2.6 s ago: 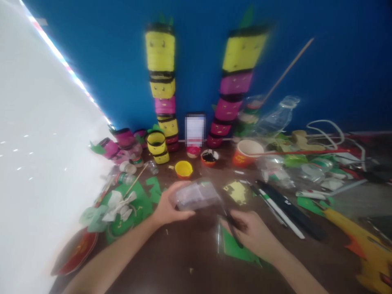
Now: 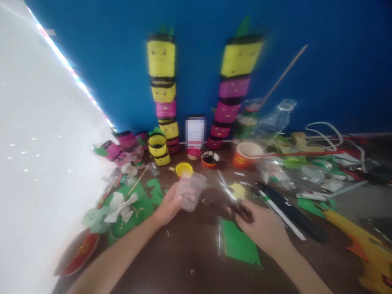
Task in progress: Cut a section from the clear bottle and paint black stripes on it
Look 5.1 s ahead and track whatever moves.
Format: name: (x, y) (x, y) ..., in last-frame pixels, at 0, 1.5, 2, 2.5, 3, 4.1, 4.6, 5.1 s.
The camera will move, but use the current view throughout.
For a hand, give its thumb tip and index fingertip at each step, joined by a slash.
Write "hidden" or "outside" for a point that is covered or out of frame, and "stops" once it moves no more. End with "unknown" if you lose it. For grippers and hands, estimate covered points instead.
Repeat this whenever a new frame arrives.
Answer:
clear plastic bottle section: (191, 191) (199, 199) (198, 196) (199, 196) (199, 196) (199, 198) (204, 208) (200, 200)
black-handled scissors: (235, 203) (230, 222) (232, 223) (227, 219) stops
left hand: (182, 196)/(189, 183) (197, 216)/(193, 188) (196, 214)/(189, 185) (193, 211)/(186, 186) (197, 212)/(186, 187) (192, 206)/(185, 194) (198, 217)/(188, 195) (193, 207)/(185, 193)
right hand: (230, 210)/(244, 219) (223, 234)/(236, 237) (222, 230)/(238, 240) (218, 223)/(231, 237) (225, 217)/(230, 233) (219, 218)/(237, 238) (219, 220)/(234, 236) (223, 218)/(232, 238)

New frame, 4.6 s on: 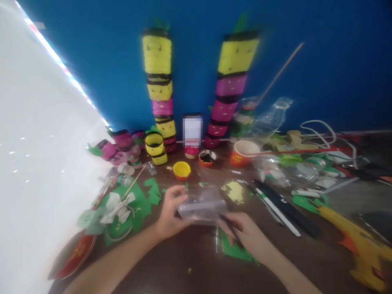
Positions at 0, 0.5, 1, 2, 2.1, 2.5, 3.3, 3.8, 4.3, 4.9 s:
clear plastic bottle section: (202, 207) (198, 199) (198, 199) (197, 195) (196, 194) (193, 191) (183, 184) (174, 180) (189, 189) (192, 189)
black-handled scissors: (225, 220) (226, 217) (224, 218) (225, 216) (224, 215) (227, 215) (230, 213) (227, 211) (229, 213) (231, 215)
left hand: (196, 215)/(186, 194) (191, 205)/(182, 192) (188, 206)/(183, 196) (193, 208)/(182, 187) (193, 208)/(181, 185) (192, 207)/(179, 182) (170, 198)/(180, 186) (177, 195)/(171, 182) (181, 199)/(182, 186) (191, 207)/(180, 181)
right hand: (216, 218)/(231, 234) (220, 217)/(229, 236) (217, 216)/(229, 235) (215, 214)/(231, 231) (215, 214)/(231, 232) (217, 217)/(232, 231) (221, 211)/(234, 227) (218, 211)/(233, 226) unknown

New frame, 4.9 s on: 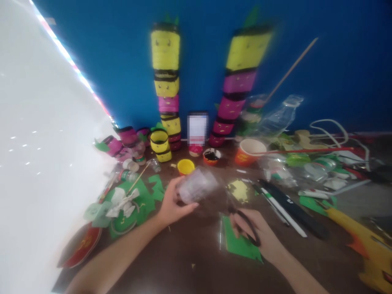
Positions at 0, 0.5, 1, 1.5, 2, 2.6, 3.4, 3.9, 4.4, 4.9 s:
clear plastic bottle section: (197, 186) (199, 190) (201, 193) (200, 192) (198, 193) (200, 195) (202, 196) (203, 199) (201, 196) (199, 193)
black-handled scissors: (236, 213) (229, 217) (229, 218) (228, 218) (230, 215) (228, 217) (229, 217) (230, 216) (227, 217) (231, 213)
left hand: (196, 204)/(184, 178) (189, 198)/(189, 194) (189, 203)/(184, 193) (186, 202)/(181, 191) (185, 201)/(187, 199) (187, 206)/(180, 193) (187, 206)/(181, 195) (188, 212)/(181, 196) unknown
right hand: (229, 212)/(238, 230) (222, 217)/(229, 235) (220, 216)/(235, 237) (219, 217)/(237, 234) (224, 212)/(230, 232) (217, 216)/(232, 233) (222, 215)/(226, 231) (224, 216)/(229, 232) (219, 215)/(233, 232) (222, 211)/(235, 229)

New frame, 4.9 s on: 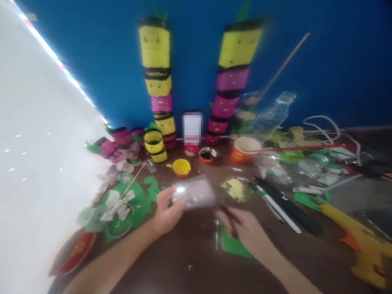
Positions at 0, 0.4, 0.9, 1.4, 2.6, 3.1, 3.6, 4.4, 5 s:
clear plastic bottle section: (194, 193) (187, 185) (178, 177) (179, 177) (178, 177) (179, 177) (180, 184) (179, 178) (181, 182)
black-handled scissors: (225, 212) (235, 205) (229, 202) (226, 205) (217, 203) (205, 206) stops
red-handled paintbrush: (290, 148) (290, 148) (290, 148) (290, 148) (290, 148) (290, 148) (290, 148) (290, 121) (281, 116)
left hand: (182, 203)/(182, 201) (186, 199)/(170, 181) (178, 193)/(169, 177) (179, 193)/(170, 177) (179, 194)/(169, 175) (180, 196)/(170, 176) (175, 203)/(175, 182) (176, 193)/(170, 178) (176, 196)/(173, 180)
right hand: (217, 211)/(231, 228) (227, 203)/(227, 217) (223, 206)/(222, 213) (219, 209)/(226, 221) (219, 210)/(220, 206) (217, 212)/(215, 210) (225, 212)/(225, 217) (279, 120)/(279, 136) (275, 111)/(269, 128)

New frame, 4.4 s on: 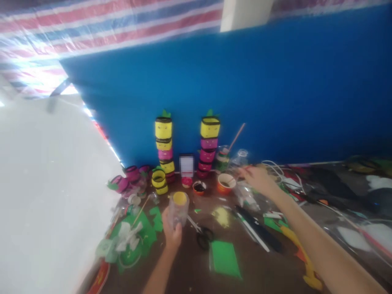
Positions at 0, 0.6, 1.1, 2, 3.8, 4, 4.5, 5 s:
red-handled paintbrush: (244, 171) (238, 168) (237, 167) (249, 183) (248, 176) (248, 183) (246, 194) (245, 198)
right hand: (238, 170)/(241, 179) (235, 164)/(235, 173) (234, 164)/(233, 172) (250, 185)/(240, 183) (245, 178)/(243, 178) (249, 185)/(242, 183) (246, 194)/(241, 196) (246, 200)/(240, 199)

